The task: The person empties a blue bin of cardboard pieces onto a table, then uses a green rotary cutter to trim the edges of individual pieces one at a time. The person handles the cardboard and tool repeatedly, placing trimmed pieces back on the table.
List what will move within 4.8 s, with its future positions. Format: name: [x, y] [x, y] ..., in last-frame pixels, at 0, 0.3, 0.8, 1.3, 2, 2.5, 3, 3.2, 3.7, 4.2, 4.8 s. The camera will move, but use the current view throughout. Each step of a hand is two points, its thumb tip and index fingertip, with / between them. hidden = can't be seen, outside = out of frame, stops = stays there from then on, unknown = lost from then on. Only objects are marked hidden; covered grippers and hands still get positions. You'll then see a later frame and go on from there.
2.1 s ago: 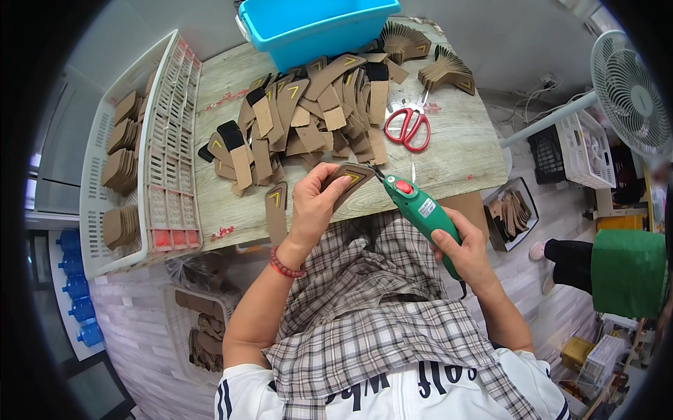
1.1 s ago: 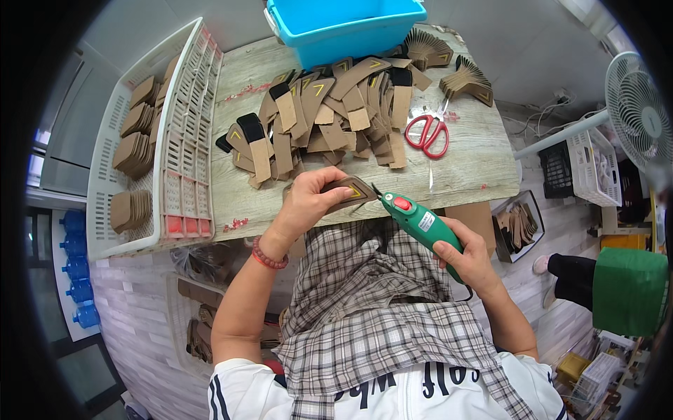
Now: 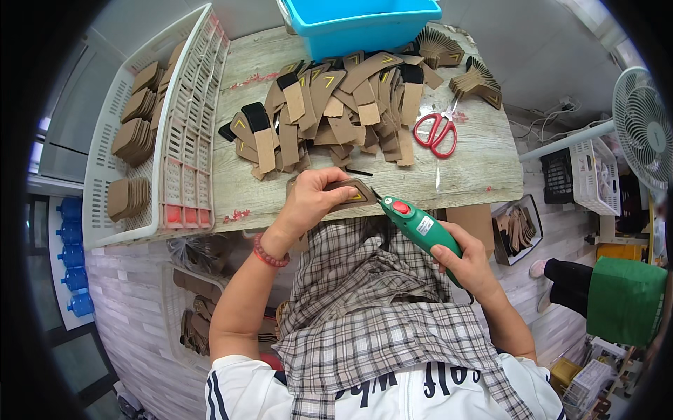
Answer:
green electric cutter: [421, 227] [420, 226] [416, 220] [419, 216] [423, 211] [430, 213] [422, 216] [431, 212] stops
brown cardboard piece with yellow chevron: [339, 197] [339, 200] [342, 207] [334, 203] [339, 216] [242, 205] stops
brown cardboard piece with yellow chevron: [294, 209] [294, 209] [294, 209] [294, 209] [294, 209] [294, 209] [354, 190] [384, 179] [394, 179] [405, 201] [376, 204]
left hand: [355, 191]/[356, 189] [356, 193]/[357, 192] [361, 200]/[360, 200] [339, 179]/[342, 180] [339, 190]/[344, 186] [284, 194]/[268, 184] [337, 175]/[335, 165] [362, 164]/[362, 159] [376, 167]/[376, 165] [388, 185]/[390, 185] [370, 186]/[376, 183]

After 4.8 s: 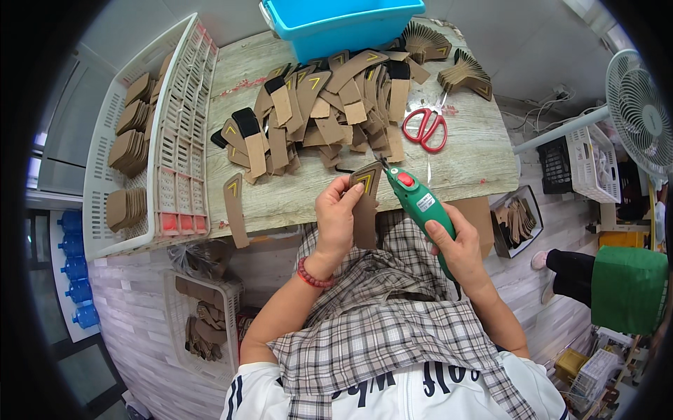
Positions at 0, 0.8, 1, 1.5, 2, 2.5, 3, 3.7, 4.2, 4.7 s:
green electric cutter: [423, 206] [416, 215] [414, 217] [410, 221] [410, 225] [407, 226] [404, 226] [396, 226] [390, 216] [397, 212]
brown cardboard piece with yellow chevron: [365, 203] [337, 196] [330, 197] [323, 201] [320, 204] [319, 204] [317, 206] [311, 212] [232, 212] [234, 211]
left hand: [359, 184]/[365, 181] [342, 185]/[343, 184] [337, 185]/[337, 185] [335, 190]/[334, 188] [333, 193]/[333, 192] [330, 193]/[333, 193] [329, 195]/[332, 194] [333, 204]/[334, 206] [238, 189]/[243, 187] [263, 123]/[244, 121]
right hand: [428, 223]/[428, 205] [422, 234]/[422, 216] [421, 235]/[421, 217] [418, 237]/[418, 219] [418, 240]/[418, 223] [416, 241]/[415, 225] [413, 242]/[411, 226] [405, 242]/[404, 224] [398, 230]/[397, 215] [405, 225]/[404, 214]

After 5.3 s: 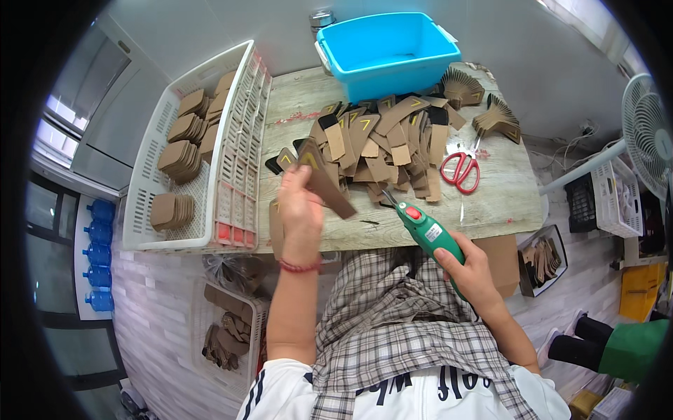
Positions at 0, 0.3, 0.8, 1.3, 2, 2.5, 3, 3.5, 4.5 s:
green electric cutter: [431, 235] [448, 231] [453, 231] [456, 229] [459, 237] [459, 239] [456, 249] [453, 251] [454, 243]
brown cardboard piece with yellow chevron: [324, 183] [403, 196] [419, 203] [430, 220] [400, 224] [392, 216] [381, 217] [382, 222] [378, 201]
left hand: [305, 165]/[304, 159] [381, 179]/[377, 176] [401, 188]/[398, 188] [415, 206]/[416, 205] [397, 202]/[399, 197] [396, 202]/[399, 200] [390, 209]/[389, 208] [394, 217]/[394, 216] [369, 220]/[370, 215]
right hand: [438, 252]/[439, 236] [450, 250]/[455, 235] [455, 248]/[460, 233] [457, 246]/[463, 230] [461, 253]/[464, 238] [463, 256]/[464, 239] [461, 265]/[461, 248] [459, 267]/[457, 251] [458, 258]/[459, 244]

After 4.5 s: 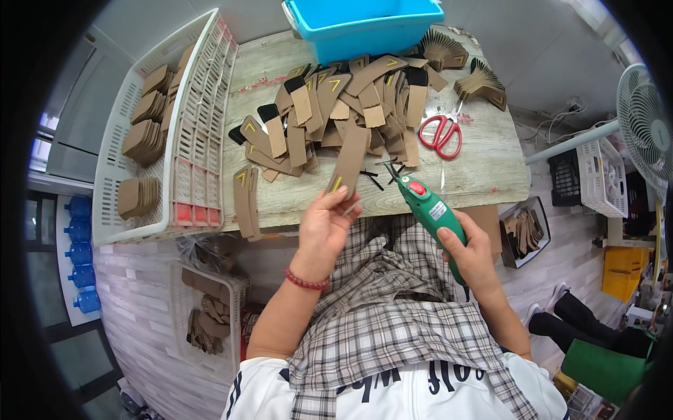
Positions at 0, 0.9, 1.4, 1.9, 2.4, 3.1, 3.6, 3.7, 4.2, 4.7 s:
green electric cutter: [434, 213] [427, 222] [426, 222] [425, 222] [423, 220] [422, 216] [426, 212] [428, 209] [427, 198] [431, 203]
brown cardboard piece with yellow chevron: [348, 168] [343, 163] [342, 163] [342, 164] [349, 170] [238, 190] [233, 194] stops
brown cardboard piece with yellow chevron: [300, 100] [300, 100] [300, 100] [300, 100] [300, 100] [300, 100] [294, 104] [284, 105] [363, 167] [389, 170]
left hand: [338, 189]/[339, 183] [365, 175]/[367, 173] [365, 174]/[365, 172] [366, 177]/[366, 173] [372, 185]/[375, 183] [254, 175]/[258, 174] [301, 89]/[284, 88] [288, 90]/[280, 87] [340, 148]/[339, 144] [371, 156]/[366, 157]
right hand: [439, 230]/[439, 214] [431, 241]/[437, 223] [430, 241]/[435, 223] [429, 242]/[435, 224] [429, 239]/[433, 222] [429, 232]/[430, 216] [430, 228]/[433, 213] [432, 226]/[435, 210] [432, 217]/[436, 200] [433, 223]/[439, 205]

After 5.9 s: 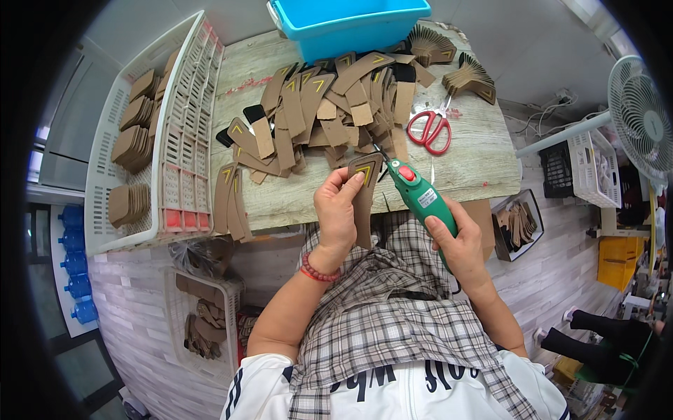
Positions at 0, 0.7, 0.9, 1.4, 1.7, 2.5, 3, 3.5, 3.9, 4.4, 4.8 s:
green electric cutter: [424, 201] [423, 213] [423, 216] [420, 219] [418, 218] [429, 218] [419, 224] [418, 221] [418, 213] [419, 210] [425, 195]
brown cardboard piece with yellow chevron: [363, 196] [340, 186] [338, 184] [338, 191] [340, 198] [343, 172] [331, 165] [335, 168] [262, 180] [238, 182] [238, 182]
brown cardboard piece with yellow chevron: [292, 106] [292, 106] [292, 106] [292, 106] [292, 106] [292, 106] [292, 106] [292, 106] [292, 106] [293, 106] [320, 125]
left hand: [358, 173]/[362, 169] [348, 175]/[347, 174] [347, 177]/[345, 175] [352, 185]/[350, 183] [360, 194]/[358, 193] [356, 199]/[355, 189] [356, 179]/[352, 171] [363, 185]/[360, 176] [284, 180]/[281, 174] [296, 96]/[284, 98] [306, 108]/[304, 98]
right hand: [428, 219]/[432, 202] [429, 233]/[432, 212] [429, 235]/[432, 215] [428, 239]/[429, 218] [423, 238]/[425, 217] [432, 237]/[435, 218] [424, 243]/[429, 224] [424, 242]/[428, 222] [422, 233]/[424, 215] [422, 227]/[426, 210] [430, 215]/[433, 197]

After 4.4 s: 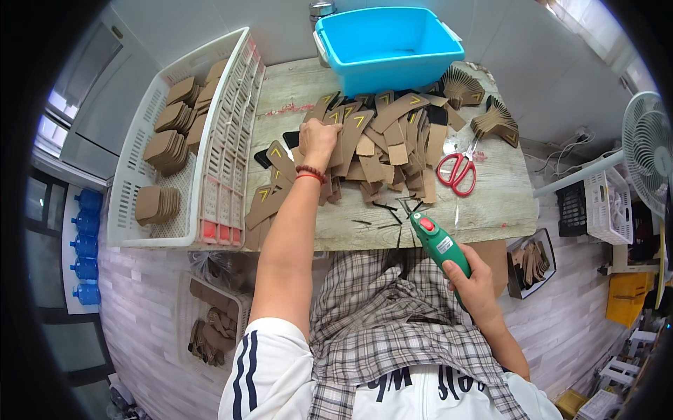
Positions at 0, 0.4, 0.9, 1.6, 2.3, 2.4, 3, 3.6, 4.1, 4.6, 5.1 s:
green electric cutter: [443, 247] [450, 233] [453, 238] [456, 232] [450, 253] [450, 254] [445, 258] [454, 247] [450, 253] [443, 258] [442, 259]
brown cardboard piece with yellow chevron: [332, 136] [363, 162] [417, 201] [436, 230] [386, 216] [385, 217] [381, 221] [370, 219] [395, 209] [375, 200] [375, 197]
left hand: [335, 126]/[322, 127] [349, 143]/[347, 133] [396, 185]/[391, 184] [417, 213]/[415, 213] [391, 205]/[392, 202] [392, 206]/[392, 203] [391, 216]/[391, 213] [376, 208]/[374, 207] [387, 233]/[386, 225] [391, 213]/[386, 204] [393, 216]/[386, 206]
right hand: [445, 262]/[448, 247] [453, 252]/[456, 235] [454, 257]/[459, 241] [458, 251]/[462, 235] [454, 272]/[458, 255] [454, 273]/[458, 256] [451, 276]/[452, 260] [454, 266]/[457, 248] [451, 271]/[455, 255] [446, 277]/[452, 259] [446, 278]/[452, 259]

